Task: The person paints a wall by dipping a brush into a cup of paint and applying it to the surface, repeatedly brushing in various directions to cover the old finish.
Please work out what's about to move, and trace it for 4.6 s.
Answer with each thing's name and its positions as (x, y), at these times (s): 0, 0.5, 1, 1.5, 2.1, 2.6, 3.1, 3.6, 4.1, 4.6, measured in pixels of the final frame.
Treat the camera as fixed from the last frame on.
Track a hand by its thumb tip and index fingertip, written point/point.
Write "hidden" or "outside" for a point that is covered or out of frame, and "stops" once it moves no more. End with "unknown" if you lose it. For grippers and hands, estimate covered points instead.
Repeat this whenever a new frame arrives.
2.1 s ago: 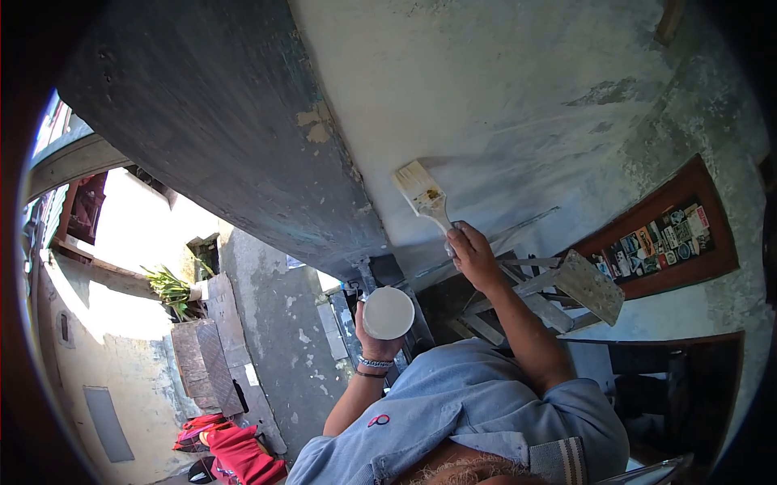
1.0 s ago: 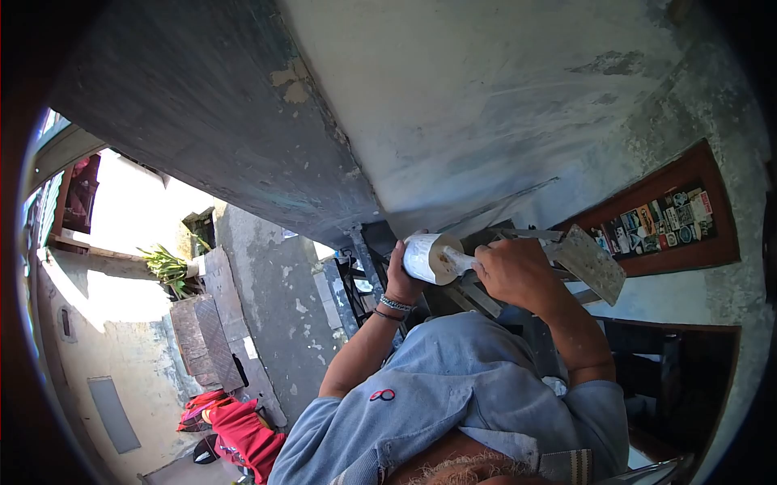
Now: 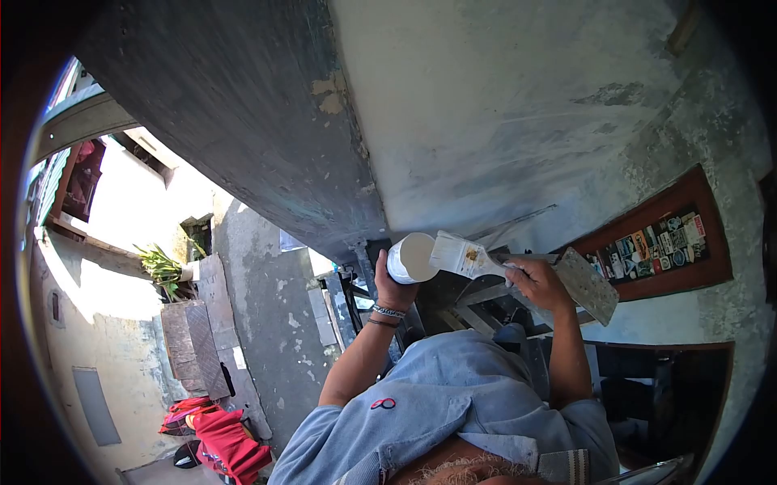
white paint brush: (467, 258) (449, 226) (448, 216) (434, 219) (453, 189) (441, 206) (446, 180) (461, 130) (423, 248) (427, 201)
white paint cup: (413, 258) (400, 264) (379, 294) (367, 306) (373, 303) (366, 308) (370, 302) (377, 307) (365, 329) (356, 340)
left hand: (381, 251)/(408, 241) (369, 260)/(395, 248) (349, 290)/(375, 277) (335, 303)/(359, 288) (341, 298)/(368, 284) (334, 304)/(358, 289) (339, 296)/(366, 283) (346, 298)/(372, 281) (335, 323)/(359, 304) (333, 335)/(349, 315)
right hand: (507, 273)/(506, 275) (472, 250)/(476, 240) (465, 228)/(470, 223) (445, 229)/(449, 227) (479, 200)/(488, 199) (463, 210)/(471, 207) (475, 196)/(481, 190) (507, 164)/(508, 154) (433, 258)/(433, 265) (443, 228)/(438, 238)

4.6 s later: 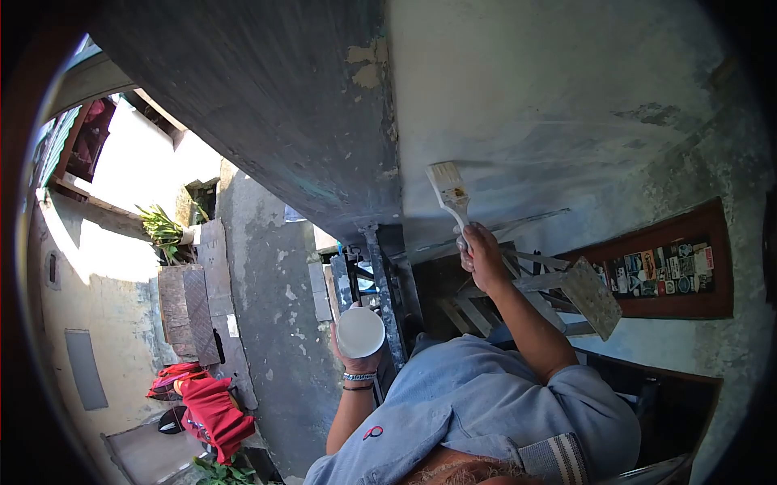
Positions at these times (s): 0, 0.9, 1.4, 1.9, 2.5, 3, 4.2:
white paint brush: (453, 195) (456, 216) (429, 224) (427, 206) (428, 201) (420, 210) (437, 165)
white paint cup: (359, 332) (373, 329) (367, 330) (370, 332) (370, 332) (367, 333) (375, 325)
left hand: (335, 324)/(354, 304) (357, 320)/(370, 301) (351, 320)/(364, 301) (352, 321)/(366, 301) (351, 321)/(368, 301) (344, 323)/(365, 304) (351, 312)/(372, 294)
right hand: (467, 227)/(460, 235) (457, 230)/(457, 236) (447, 243)/(450, 240) (446, 220)/(450, 220) (452, 231)/(456, 220) (436, 237)/(440, 225) (467, 201)/(473, 190)

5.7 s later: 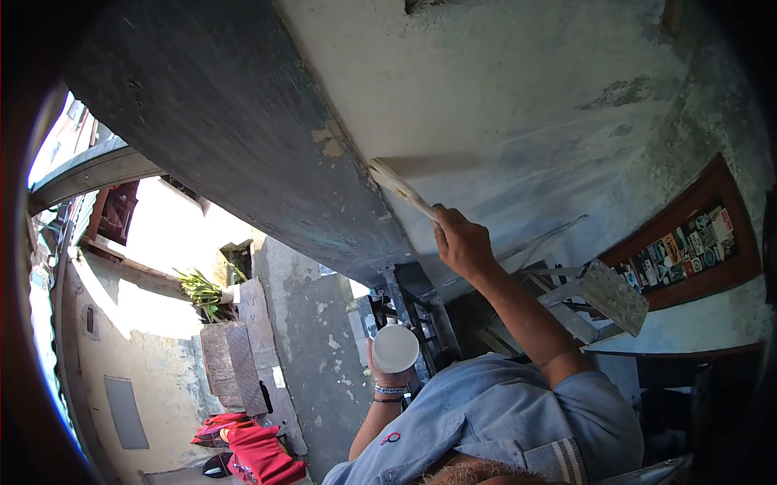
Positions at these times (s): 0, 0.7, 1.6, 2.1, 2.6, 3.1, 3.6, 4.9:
white paint brush: (403, 189) (405, 194) (468, 203) (603, 105) (609, 117) (572, 177) (643, 69) (552, 265)
white paint cup: (395, 349) (395, 345) (401, 341) (408, 331) (417, 322) (419, 319) (438, 306) (514, 268)
left hand: (367, 340)/(396, 323) (365, 336)/(392, 320) (403, 335)/(408, 319) (383, 323)/(414, 306) (395, 311)/(425, 298) (398, 308)/(426, 296) (415, 294)/(444, 285) (493, 249)/(519, 250)
right hand: (437, 227)/(438, 211) (442, 231)/(442, 218) (491, 232)/(492, 233) (612, 130)/(605, 138) (620, 141)/(614, 153) (581, 194)/(577, 206) (652, 107)/(641, 113) (576, 272)/(577, 268)

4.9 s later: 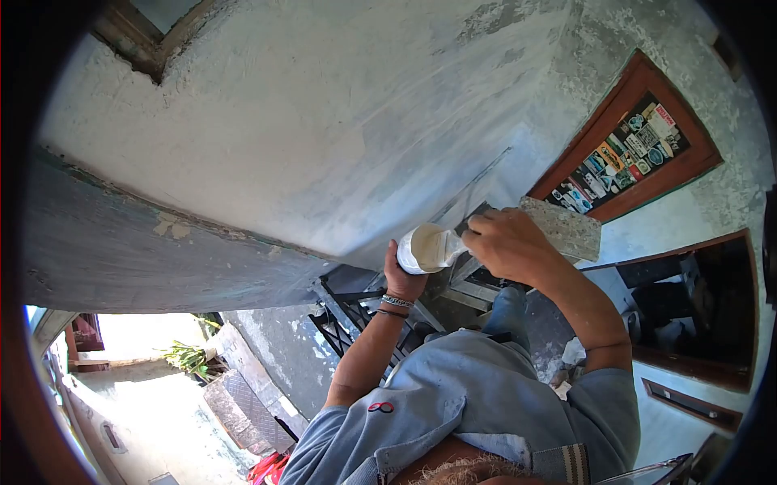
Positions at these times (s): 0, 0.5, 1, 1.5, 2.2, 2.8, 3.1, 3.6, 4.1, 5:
white paint brush: (447, 247) (456, 234) (499, 209) (503, 175) (506, 65) (500, 12) outside (494, 75) (478, 37) outside
white paint cup: (421, 250) (437, 235) (448, 206) (456, 185) (458, 162) (371, 274) (356, 293) (357, 303) (359, 300) (360, 310)
left hand: (390, 239)/(421, 228) (403, 223)/(434, 215) (418, 197)/(442, 189) (428, 175)/(455, 166) (425, 156)/(452, 147) (343, 269)/(368, 256) (329, 289)/(352, 273) (327, 299)/(350, 285) (331, 295)/(353, 281) (331, 307)/(354, 292)
right hand: (478, 246)/(479, 241) (490, 243)/(483, 235) (532, 231)/(530, 214) (536, 213)/(543, 198) (534, 92)/(539, 85) (535, 25)/(535, 19) (540, 30)/(545, 20) (518, 95)/(520, 91) (509, 48)/(512, 46) (552, 15)/(554, 14)

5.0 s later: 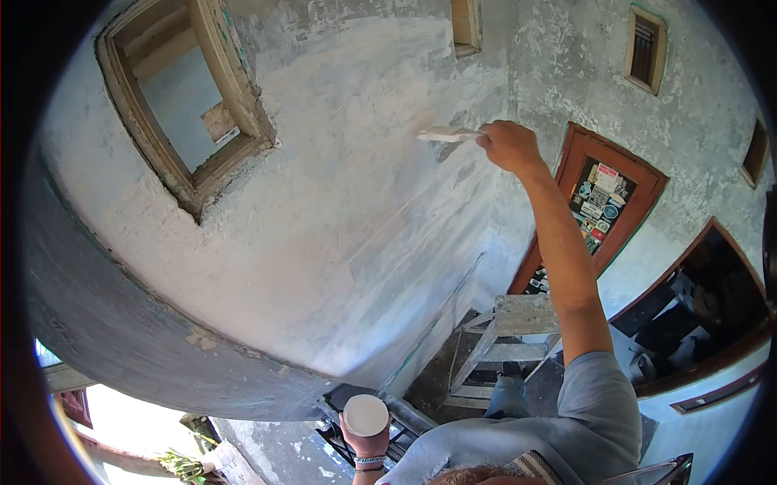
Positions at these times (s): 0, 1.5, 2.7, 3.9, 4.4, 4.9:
white paint brush: (450, 135) (443, 250) (456, 172) (438, 281) (447, 227) (432, 238)
white paint cup: (365, 416) (368, 420) (366, 422) (367, 429) stops
left hand: (339, 415)/(358, 401) (341, 418)/(362, 401) (348, 420)/(366, 404) (349, 425)/(367, 409) stops
right hand: (482, 141)/(484, 137) (459, 259)/(460, 252) (476, 196)/(479, 186) (452, 291)/(454, 283) (459, 251)/(463, 241) (450, 248)/(453, 242)

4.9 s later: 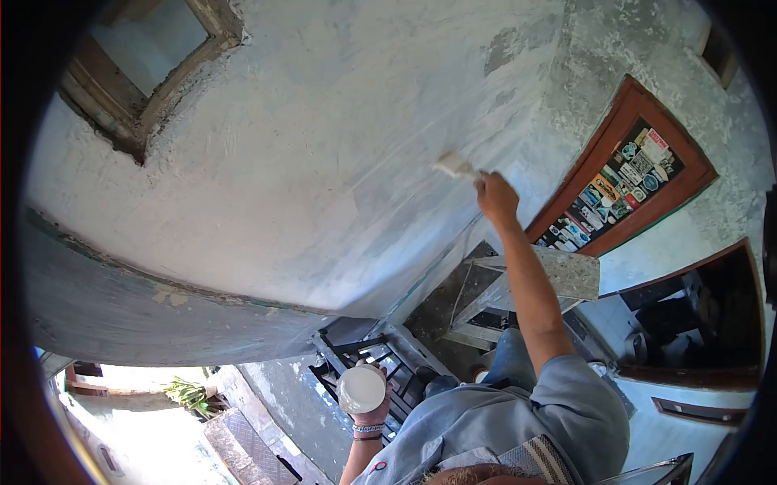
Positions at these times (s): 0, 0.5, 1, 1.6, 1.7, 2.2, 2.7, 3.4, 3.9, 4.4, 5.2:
white paint brush: (458, 167) (433, 195) (439, 189) (458, 193) (466, 169) (453, 227) (435, 197) (423, 197) (418, 225) (419, 223) (463, 161)
white paint cup: (361, 389) (360, 392) (368, 390) (371, 388) (372, 384) (378, 379) (379, 376) (379, 379) (377, 383) (376, 381) (381, 377)
left hand: (344, 381)/(362, 362) (342, 381)/(361, 363) (344, 383)/(367, 365) (352, 380)/(372, 363) (354, 377)/(373, 360) (363, 371)/(381, 354) (354, 365)/(380, 351) (353, 368)/(380, 353) (352, 373)/(379, 357) (352, 372)/(377, 355) (358, 367)/(384, 350)
right hand: (477, 183)/(481, 175) (449, 219)/(452, 207) (460, 215)/(462, 201) (472, 210)/(476, 202) (485, 189)/(488, 179) (466, 240)/(469, 233) (450, 224)/(454, 212) (440, 228)/(443, 213) (439, 243)/(441, 233) (438, 247)/(440, 233) (477, 190)/(482, 179)

